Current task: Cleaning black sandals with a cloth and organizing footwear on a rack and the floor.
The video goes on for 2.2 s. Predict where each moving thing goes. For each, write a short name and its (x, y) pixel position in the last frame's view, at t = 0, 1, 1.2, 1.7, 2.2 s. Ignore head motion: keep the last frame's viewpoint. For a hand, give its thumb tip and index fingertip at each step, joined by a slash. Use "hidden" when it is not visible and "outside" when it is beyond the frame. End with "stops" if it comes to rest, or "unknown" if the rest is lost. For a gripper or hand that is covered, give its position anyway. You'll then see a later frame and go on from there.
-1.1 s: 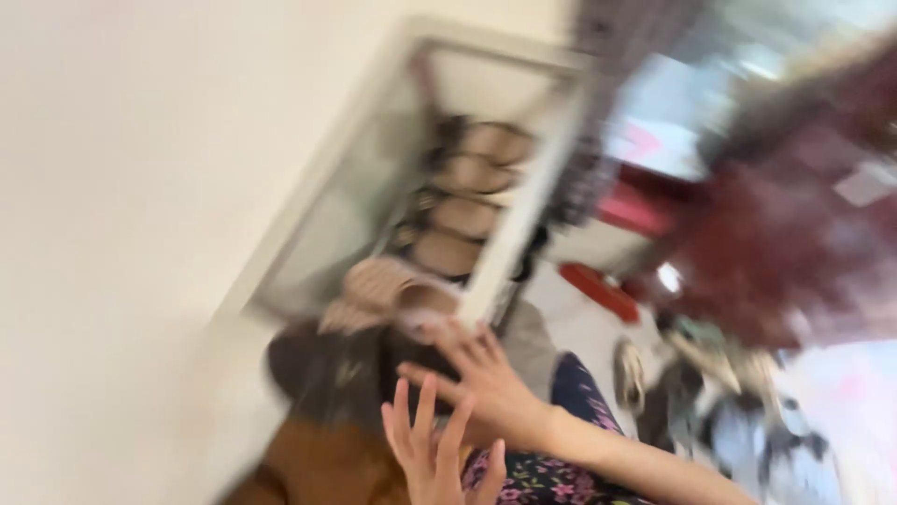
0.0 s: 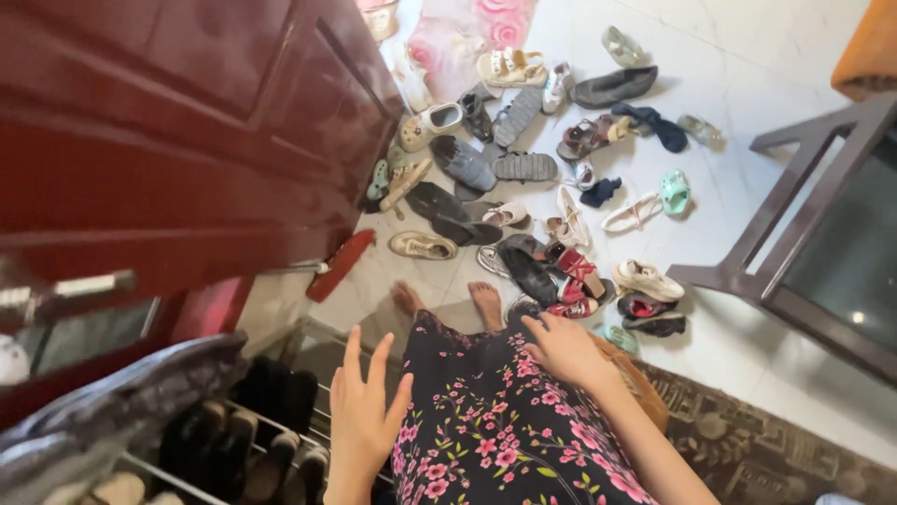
left hand: (408, 380)/(385, 337) (416, 251)/(420, 228) (434, 231)/(439, 215) (449, 232)/(453, 220) (447, 224)/(445, 215)
right hand: (525, 350)/(523, 318) (504, 296)/(513, 285) (487, 252)/(493, 246) (491, 251)/(493, 247) (523, 264)/(526, 262)

